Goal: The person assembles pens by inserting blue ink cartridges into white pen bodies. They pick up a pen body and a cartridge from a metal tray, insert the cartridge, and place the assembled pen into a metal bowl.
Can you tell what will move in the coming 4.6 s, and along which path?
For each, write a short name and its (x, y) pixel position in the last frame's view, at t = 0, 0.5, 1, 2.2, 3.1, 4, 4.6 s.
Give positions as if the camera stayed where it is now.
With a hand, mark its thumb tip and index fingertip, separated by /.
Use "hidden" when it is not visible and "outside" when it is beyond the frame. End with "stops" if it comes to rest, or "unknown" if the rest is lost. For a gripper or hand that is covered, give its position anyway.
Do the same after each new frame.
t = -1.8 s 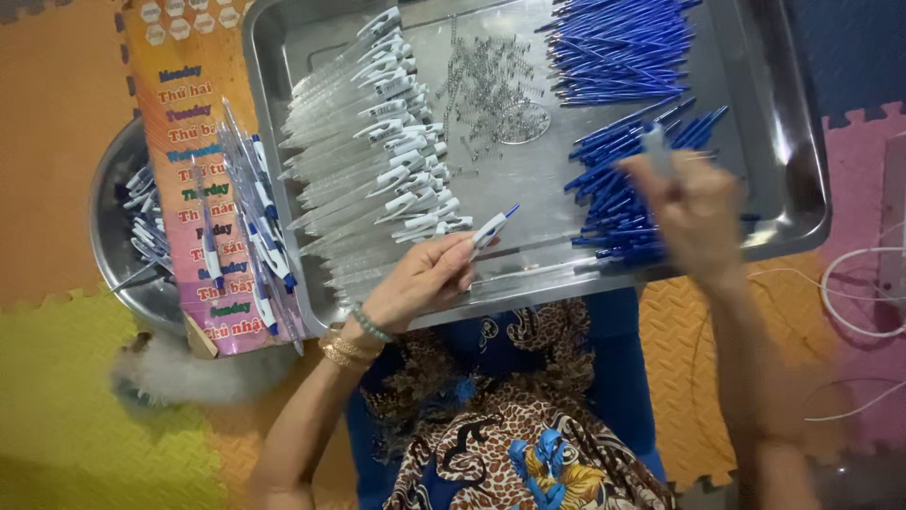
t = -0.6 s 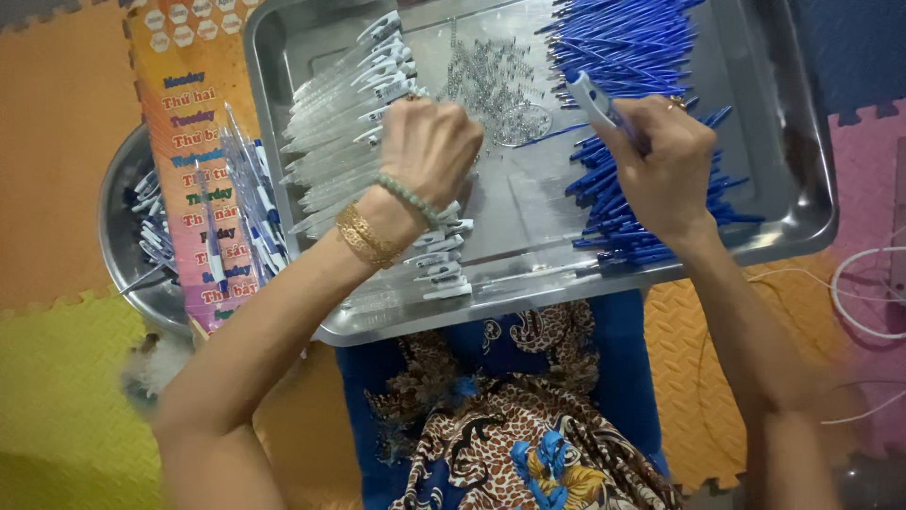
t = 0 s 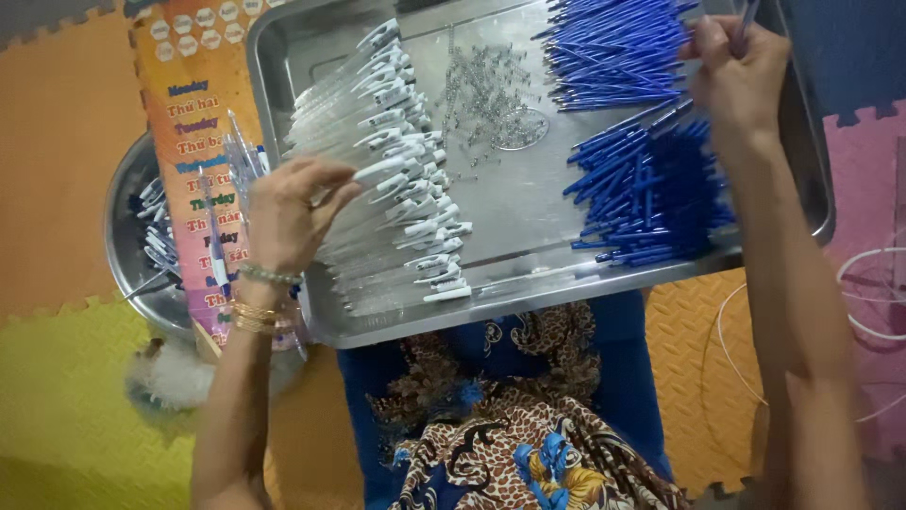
blue and white click pen: (743, 28) hidden hidden (534, 193) (563, 265) (555, 280) (586, 291)
clear pen body with white clip: (214, 241) (210, 242) (207, 243) (413, 314) (438, 278) (444, 275) (451, 276)
blue plunger tube: hidden hidden hidden (484, 257) (457, 216) (457, 218) (478, 223)
left hand: (362, 184)/(355, 174) (303, 185)/(303, 172) (239, 245)/(212, 242) (395, 283)/(424, 263) (438, 262)/(473, 252) (447, 265)/(472, 246) (453, 263)/(485, 251)
right hand: (698, 22)/(685, 43) (760, 8)/(736, 29) (750, 117)/(708, 137) (488, 238)/(476, 256) (478, 268)/(492, 259) (475, 271)/(487, 271) (528, 235)/(504, 236)

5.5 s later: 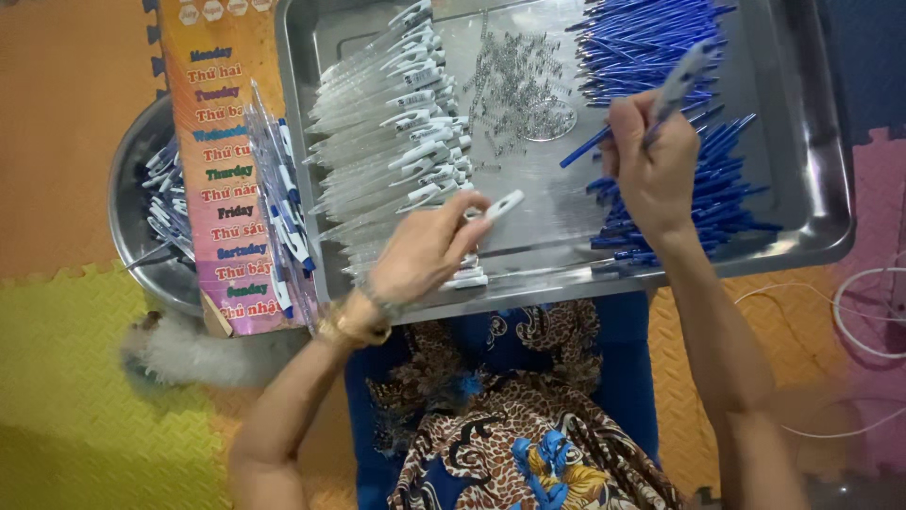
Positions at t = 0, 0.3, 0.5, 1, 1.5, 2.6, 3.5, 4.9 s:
blue and white click pen: (668, 102) (612, 118) (601, 127) (713, 82) (738, 133) (561, 94) (593, 88) (639, 32)
clear pen body with white clip: (464, 232) (463, 207) (461, 190) (459, 148) (456, 107) hidden hidden hidden
thin blue ink cartridge: hidden (514, 163) (525, 145) (508, 100) (520, 107) (554, 105) hidden hidden
pile of thin blue ink cartridges: (648, 50) (648, 50) (648, 50) (648, 50) (648, 50) (648, 50) (648, 50) (643, 23)
left hand: (485, 221)/(490, 215) (491, 140)/(480, 173) (496, 144)/(480, 163) (459, 93)/(449, 113) (464, 115)/(460, 116) (467, 147)/(449, 147) (518, 131)/(503, 146) (406, 328)/(400, 297)
right hand: (617, 103)/(610, 129) (590, 119)/(598, 126) (591, 128)/(594, 123) (688, 94)/(692, 112) (725, 140)/(740, 125) (577, 89)/(576, 92) (606, 90)/(619, 90) (651, 44)/(658, 23)

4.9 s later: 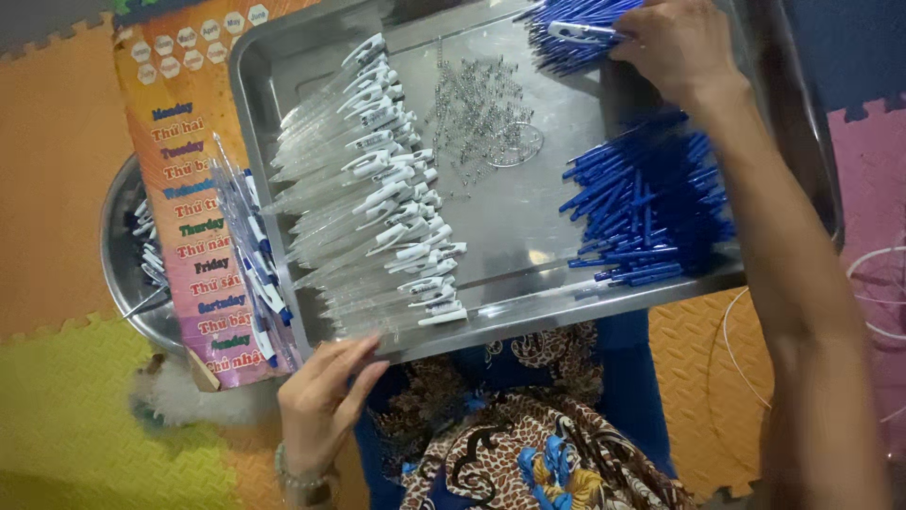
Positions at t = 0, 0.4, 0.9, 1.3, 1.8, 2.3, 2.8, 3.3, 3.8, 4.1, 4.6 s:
blue and white click pen: (602, 35) (603, 30) (617, 147) (648, 155) (571, 180) (604, 142) (466, 299) (499, 320) (537, 310) (509, 307) (493, 272)
clear pen body with white clip: (252, 312) (252, 312) (252, 312) (252, 312) (252, 274) (190, 317) (325, 327) (393, 362) (475, 405) (374, 349) (383, 311)
blue plunger tube: hidden hidden hidden hidden hidden (272, 351) hidden hidden hidden (356, 275) (370, 236)
left hand: (385, 369)/(375, 339) (324, 379)/(306, 359) (291, 366)/(282, 349) (246, 317)/(230, 302) (259, 295)/(253, 309) (201, 320)/(180, 291) (361, 333)/(338, 318) (394, 398)/(379, 385) (449, 458)/(469, 398) (371, 370)/(391, 324) (376, 318)/(392, 289)
right hand: (615, 47)/(620, 24) (608, 48)/(624, 21) (630, 148)/(614, 134) (663, 164)/(631, 136) (588, 176)/(562, 162) (617, 145)/(613, 133) (429, 318)/(403, 296) (462, 347)/(449, 337) (497, 314)/(498, 324) (495, 307)/(450, 313) (415, 293)/(429, 281)

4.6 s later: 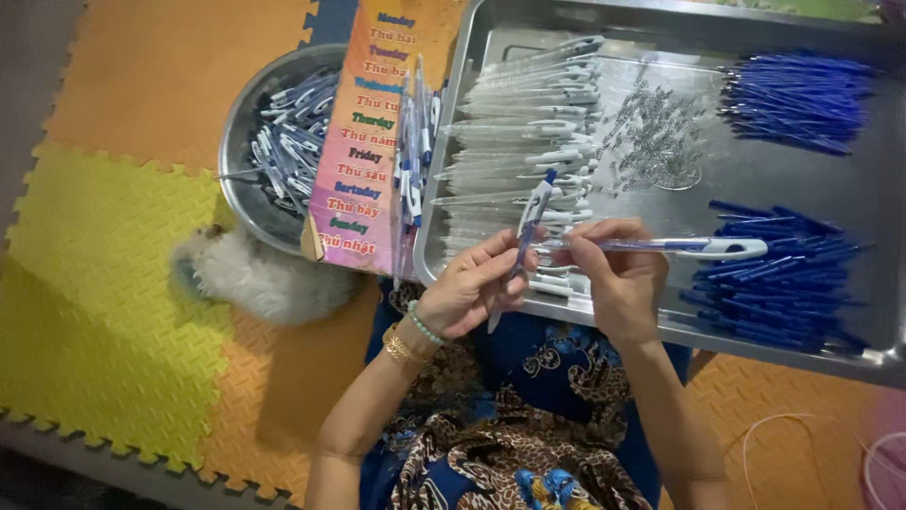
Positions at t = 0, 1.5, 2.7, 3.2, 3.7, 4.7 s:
blue and white click pen: (662, 246) (652, 266) (694, 237) (837, 197) (821, 232) (766, 141)
clear pen body with white clip: (522, 248) (538, 245) (563, 255) (572, 260) (575, 247) (606, 129)
blue plunger tube: (551, 177) (562, 196) hidden (720, 202) hidden hidden
left hand: (516, 250)/(538, 233) (536, 249)/(549, 227) (574, 254)/(595, 230) (585, 258)/(607, 240) (592, 251)/(610, 227) (616, 137)/(614, 132)
right hand: (574, 238)/(589, 235) (570, 242)/(586, 243) (630, 218)/(613, 213) (775, 170)/(741, 192) (803, 237)/(812, 243) (702, 150)/(689, 152)

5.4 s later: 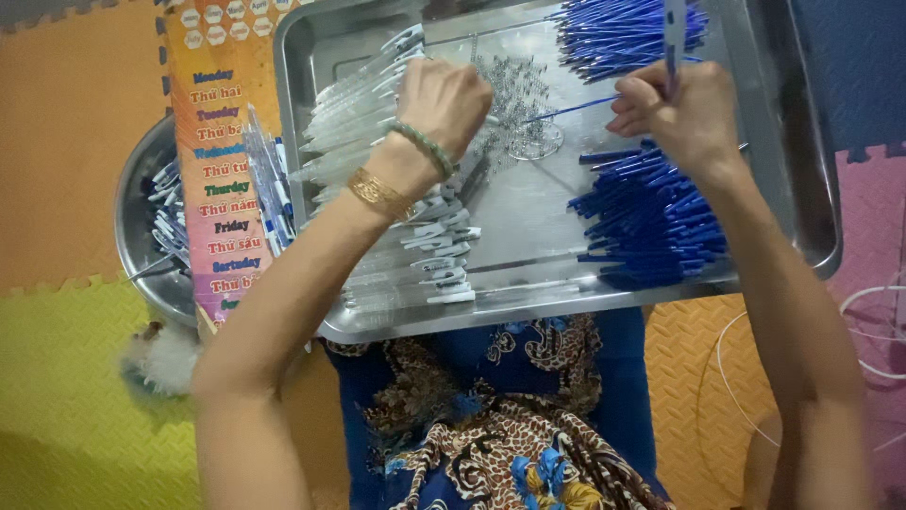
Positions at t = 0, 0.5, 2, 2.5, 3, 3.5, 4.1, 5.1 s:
blue and white click pen: (674, 50) (714, 56) hidden hidden hidden (398, 311) (444, 326) (495, 307)
clear pen body with white clip: hidden hidden hidden hidden (278, 284) (325, 295) (335, 294) (399, 290)
thin blue ink cartridge: (580, 108) (610, 82) hidden hidden hidden hidden hidden hidden
blue plunger tube: hidden hidden hidden hidden hidden (274, 238) (311, 222) (402, 229)
left hand: (462, 90)/(451, 117) (448, 105)/(441, 103) (294, 246)/(284, 228) (309, 271)/(294, 246) (277, 289)/(276, 266) (322, 299)/(314, 270) (325, 292)/(348, 260) (391, 284)/(413, 256)
right hand: (618, 80)/(615, 93) (659, 61)/(647, 71) unknown

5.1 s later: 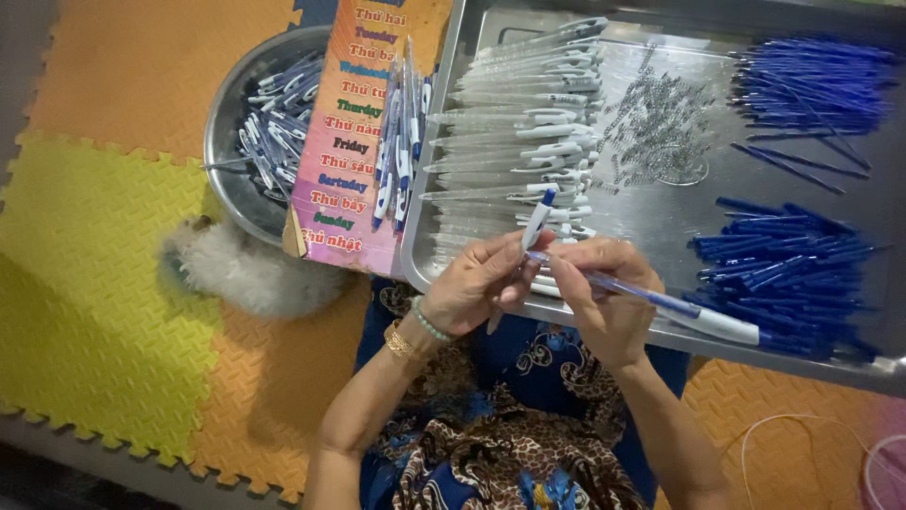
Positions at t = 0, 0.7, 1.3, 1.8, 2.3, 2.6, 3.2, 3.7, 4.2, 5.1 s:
blue and white click pen: (644, 297) (673, 308) (722, 265) (769, 224) (833, 161) (891, 168) (827, 183) (860, 181) outside (768, 121)
clear pen body with white clip: (521, 255) (569, 235) (589, 238) (598, 257) (585, 251) (591, 254) (618, 258) (614, 254) (610, 248) (585, 226)
thin blue ink cartridge: hidden hidden hidden hidden hidden (668, 225) (672, 233) (676, 240) (676, 230) (652, 199)
blue plunger tube: (548, 198) (593, 181) (637, 188) (664, 226) (693, 206) (745, 195) (711, 221) (725, 221) hidden hidden
left hand: (517, 246)/(545, 228) (564, 243)/(587, 228) (593, 239)/(625, 232) (608, 252)/(632, 254) (600, 241)/(628, 230) (609, 240)/(637, 235) (656, 249)/(681, 223) (651, 245)/(672, 233) (642, 242)/(663, 233) (627, 228)/(640, 209)
right hand: (556, 262)/(570, 260) (604, 246)/(613, 269) (706, 247)/(680, 256) (671, 216)/(655, 219) (766, 162)/(730, 181) (823, 161)/(787, 170) (766, 182)/(749, 192) (797, 181)/(778, 193) (860, 136)/(851, 143) (759, 145)/(772, 131)

